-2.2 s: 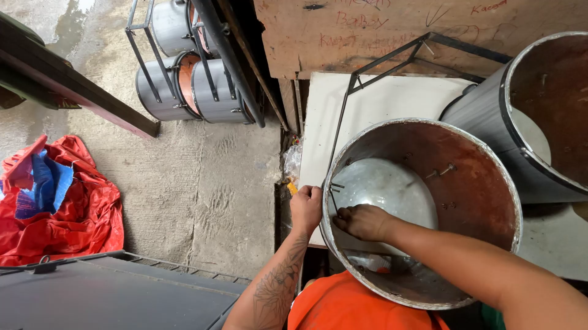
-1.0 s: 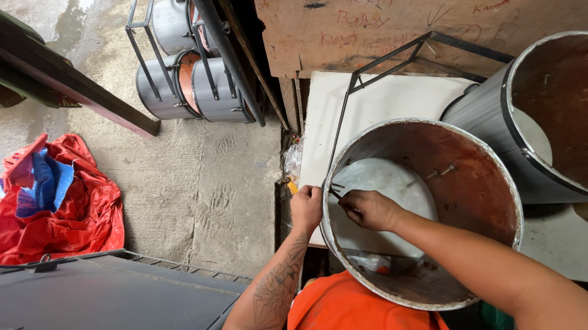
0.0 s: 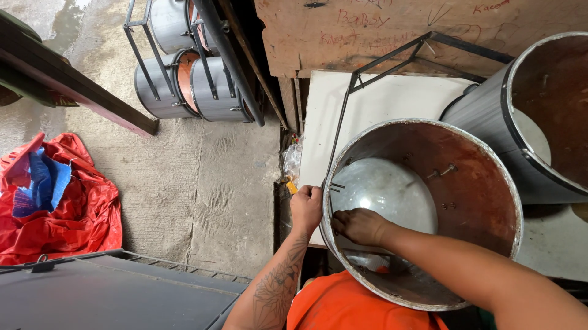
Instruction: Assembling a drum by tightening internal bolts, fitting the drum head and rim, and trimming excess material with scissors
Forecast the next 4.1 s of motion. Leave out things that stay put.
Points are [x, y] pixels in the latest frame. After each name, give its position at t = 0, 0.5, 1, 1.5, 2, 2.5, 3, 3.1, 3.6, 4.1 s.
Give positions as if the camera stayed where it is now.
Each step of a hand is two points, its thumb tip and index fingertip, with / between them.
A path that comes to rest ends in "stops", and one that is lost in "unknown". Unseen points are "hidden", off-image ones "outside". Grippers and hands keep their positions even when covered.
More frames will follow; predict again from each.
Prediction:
small combination wrench: [333, 213] [333, 208] [341, 192] [337, 205] [333, 210] [332, 210] [333, 211] [332, 211] [333, 202] [343, 190]
right hand: [341, 228]/[335, 222] [337, 223]/[332, 216] [339, 197]/[334, 191] [337, 212]/[334, 209] [339, 226]/[338, 226] [340, 228]/[335, 227] [340, 228]/[334, 225] [339, 227]/[334, 224] [335, 212]/[335, 207] [339, 192]/[332, 186]

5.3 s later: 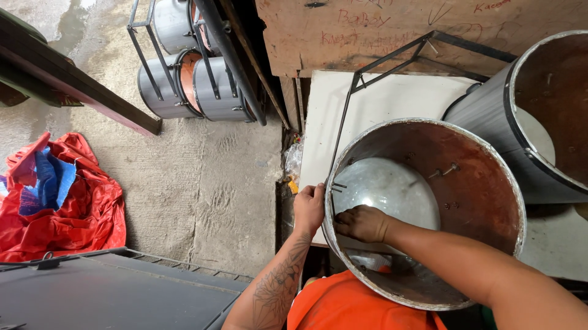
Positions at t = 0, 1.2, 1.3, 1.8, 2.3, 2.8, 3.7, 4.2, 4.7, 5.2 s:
small combination wrench: [334, 210] [334, 212] [334, 212] [335, 206] [337, 201] [339, 195] [345, 196] [337, 213] [339, 212] [342, 208]
right hand: [342, 227]/[337, 226] [340, 225]/[335, 221] [341, 225]/[337, 222] [337, 215]/[337, 211] [333, 211]/[335, 183] [338, 201]/[335, 182] [339, 200]/[334, 193] [344, 229]/[339, 225] [346, 228]/[342, 223] [349, 224]/[345, 217]

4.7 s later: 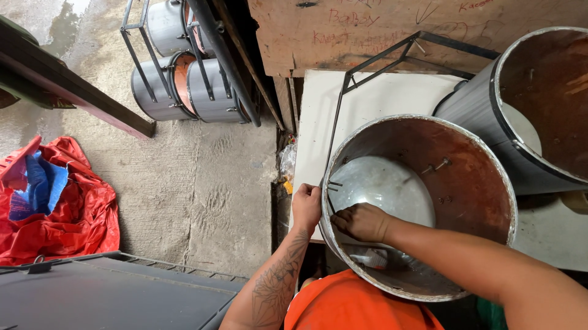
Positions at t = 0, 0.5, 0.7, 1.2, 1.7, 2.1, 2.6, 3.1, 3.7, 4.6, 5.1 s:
small combination wrench: [333, 208] [335, 204] [335, 203] [330, 209] [331, 211] [331, 209] hidden hidden hidden [334, 187] [334, 187]
right hand: [339, 224]/[336, 218] [343, 220]/[339, 213] [342, 217]/[338, 211] [336, 227]/[333, 224] [338, 228]/[335, 225] [336, 226]/[337, 224] [332, 220]/[340, 219] [329, 206]/[331, 208] [327, 200]/[323, 189] [333, 208]/[331, 202] [329, 208]/[336, 187]

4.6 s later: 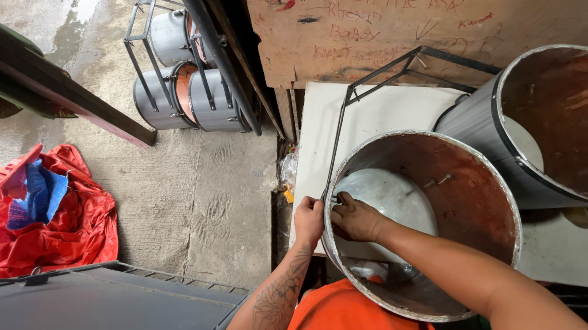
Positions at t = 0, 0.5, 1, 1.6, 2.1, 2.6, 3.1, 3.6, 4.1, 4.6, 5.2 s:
small combination wrench: [335, 200] [336, 200] [336, 200] [337, 205] [339, 203] [339, 209] [360, 209] [363, 207] [367, 208] [361, 209] [358, 208]
left hand: [318, 203]/[321, 205] [319, 204]/[322, 205] [318, 203]/[321, 204] [317, 203]/[320, 204] [318, 203]/[320, 204] [319, 203]/[320, 202] [319, 199]/[321, 198] [313, 221]/[316, 209] [315, 226]/[318, 212] stops
right hand: [334, 222]/[333, 216] [330, 222]/[338, 201] [334, 227]/[344, 199] [334, 212]/[341, 200] [334, 209]/[342, 200] [340, 208]/[335, 195] [366, 210]/[359, 210] [371, 214]/[364, 212] [374, 216]/[367, 212] [369, 218]/[365, 216] [365, 216]/[358, 214]

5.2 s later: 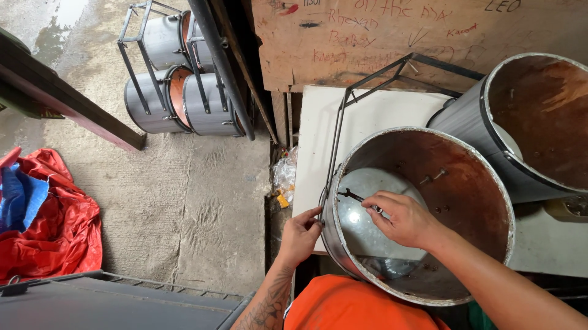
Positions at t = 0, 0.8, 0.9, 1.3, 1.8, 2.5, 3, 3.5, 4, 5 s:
small combination wrench: [363, 201] [358, 202] [357, 202] [352, 204] [340, 216] [336, 219] [362, 187] [350, 196] [341, 213] [340, 200]
left hand: [318, 225]/[320, 209] [316, 222]/[321, 206] [314, 220]/[319, 205] [315, 220]/[320, 202] [315, 220]/[322, 203] [339, 223]/[317, 202] [344, 220]/[321, 197] [338, 223]/[317, 202] stops
right hand: [370, 209]/[363, 207] [365, 211]/[359, 209] [364, 211]/[357, 210] [355, 210]/[350, 209] [350, 233]/[351, 233] [344, 234]/[341, 231] [365, 189]/[363, 189] [350, 206]/[348, 202] [350, 232]/[346, 226] [338, 202]/[333, 197]

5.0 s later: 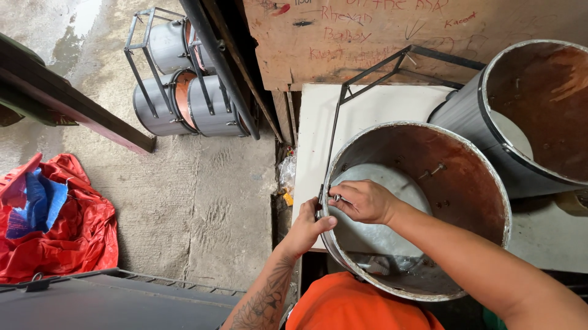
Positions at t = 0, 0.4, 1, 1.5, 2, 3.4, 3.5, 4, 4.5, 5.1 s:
small combination wrench: [334, 197] [332, 193] [341, 171] [343, 166] [348, 191] [329, 195] [332, 194] [335, 172] [342, 175] [439, 218]
dark metal wrench: [319, 204] [318, 206] [316, 206] hidden hidden [317, 200] [317, 200] hidden hidden [304, 158]
left hand: [335, 220]/[315, 200] [335, 221]/[316, 199] [334, 220]/[315, 198] [332, 215]/[314, 194] [336, 214]/[318, 194] [333, 217]/[314, 195] [332, 218]/[313, 196] [332, 220]/[313, 197] [309, 198]/[315, 197] [301, 174]/[308, 167]
right hand: [332, 199]/[328, 194] [329, 201]/[321, 189] [339, 165]/[341, 160] [345, 158]/[343, 156] [355, 199]/[348, 196] [333, 206]/[328, 202] [334, 199]/[328, 196] [334, 173]/[330, 169] [339, 179]/[339, 175] [436, 217]/[432, 213]

